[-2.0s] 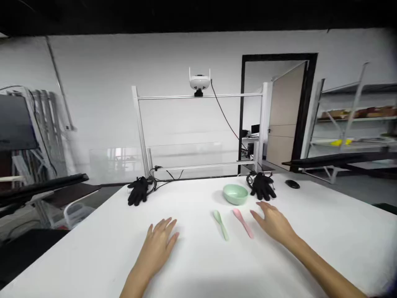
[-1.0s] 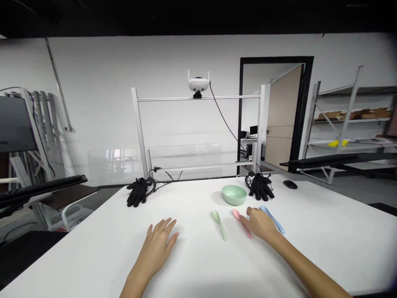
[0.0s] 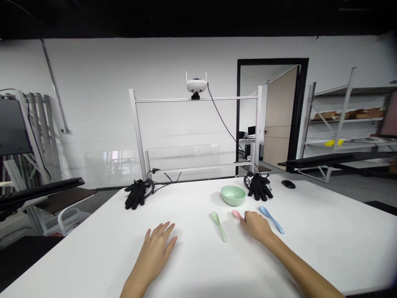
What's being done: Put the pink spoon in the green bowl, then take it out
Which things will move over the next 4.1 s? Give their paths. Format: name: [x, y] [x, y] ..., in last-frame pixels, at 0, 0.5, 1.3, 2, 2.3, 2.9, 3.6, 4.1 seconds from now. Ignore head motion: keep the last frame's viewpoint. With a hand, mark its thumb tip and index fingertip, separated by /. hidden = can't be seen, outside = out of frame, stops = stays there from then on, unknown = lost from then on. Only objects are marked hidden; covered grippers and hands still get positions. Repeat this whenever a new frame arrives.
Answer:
pink spoon: [241, 219] [242, 199] hidden hidden hidden [238, 199] stops
right hand: [241, 214]/[248, 225] [243, 198]/[248, 206] unknown

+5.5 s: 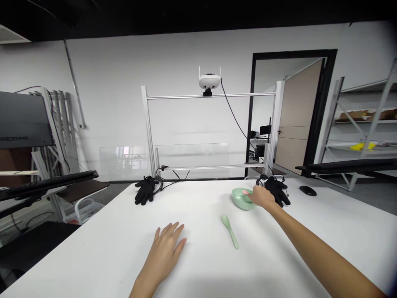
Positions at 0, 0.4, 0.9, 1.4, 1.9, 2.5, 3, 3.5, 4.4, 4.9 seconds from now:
pink spoon: [249, 196] [244, 204] [239, 225] [239, 227] stops
green spoon: [230, 231] [230, 231] [230, 231] [230, 231] [230, 231] [230, 231] [230, 231] [230, 230] [260, 227] [260, 228]
right hand: [246, 191]/[255, 193] [246, 206]/[250, 212] [242, 226]/[245, 231] [242, 229]/[244, 233] [241, 230]/[244, 235] [234, 217]/[243, 230] [233, 224]/[237, 229] [232, 232]/[232, 224] [263, 228]/[266, 232] [264, 229]/[266, 233]

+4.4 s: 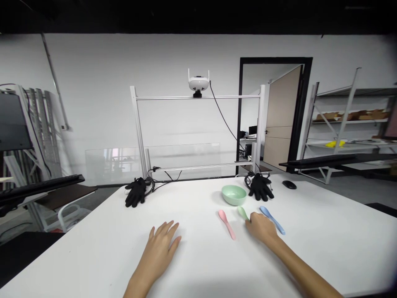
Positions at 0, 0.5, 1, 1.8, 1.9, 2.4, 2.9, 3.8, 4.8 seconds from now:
pink spoon: [226, 223] [226, 223] [226, 223] [226, 223] [226, 223] [226, 223] [226, 223] [226, 222] [238, 195]
right hand: [250, 221]/[253, 224] [251, 222]/[253, 226] [250, 222]/[253, 226] [247, 214]/[250, 205] [248, 217]/[250, 207] [248, 220]/[250, 209] [243, 215]/[244, 207] [232, 223]/[232, 227] [236, 194]/[242, 193]

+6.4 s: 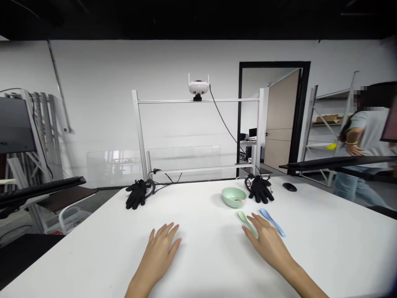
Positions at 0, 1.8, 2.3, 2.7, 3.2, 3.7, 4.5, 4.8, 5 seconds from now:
pink spoon: [239, 200] [237, 199] [236, 197] [244, 196] [255, 217] [255, 223] stops
right hand: [245, 228]/[246, 217] [238, 200]/[243, 196] [237, 196]/[243, 196] [247, 198]/[251, 204] [261, 221]/[265, 229] [260, 225]/[264, 234] [260, 225]/[264, 234] [255, 219]/[264, 233] [251, 215]/[259, 229]

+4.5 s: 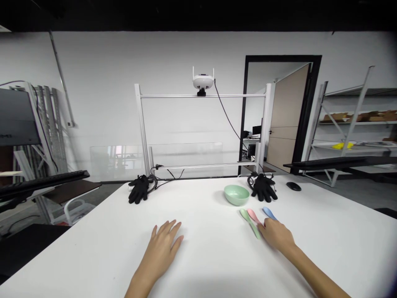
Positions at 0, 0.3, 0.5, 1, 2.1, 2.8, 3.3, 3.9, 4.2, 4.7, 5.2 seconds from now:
green spoon: [250, 222] [250, 222] [250, 222] [250, 221] [228, 222] stops
right hand: [262, 223]/[266, 232] [258, 217]/[266, 231] [253, 213]/[261, 227] [254, 223]/[251, 217] [231, 222]/[232, 224] [233, 214]/[237, 216] [252, 215]/[254, 217] [251, 219]/[251, 213] [252, 219]/[251, 214] [257, 217]/[266, 228] [265, 221]/[267, 227]

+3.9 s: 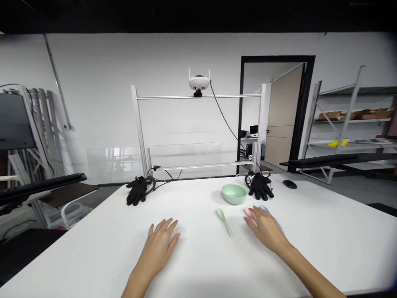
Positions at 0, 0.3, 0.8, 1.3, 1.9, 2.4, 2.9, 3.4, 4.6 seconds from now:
pink spoon: [254, 219] [254, 219] [255, 220] [257, 217] [239, 192] [238, 195] stops
right hand: [248, 218]/[248, 211] [248, 217]/[248, 212] [254, 215]/[263, 226] [261, 219]/[264, 225] [239, 191]/[244, 193] unknown

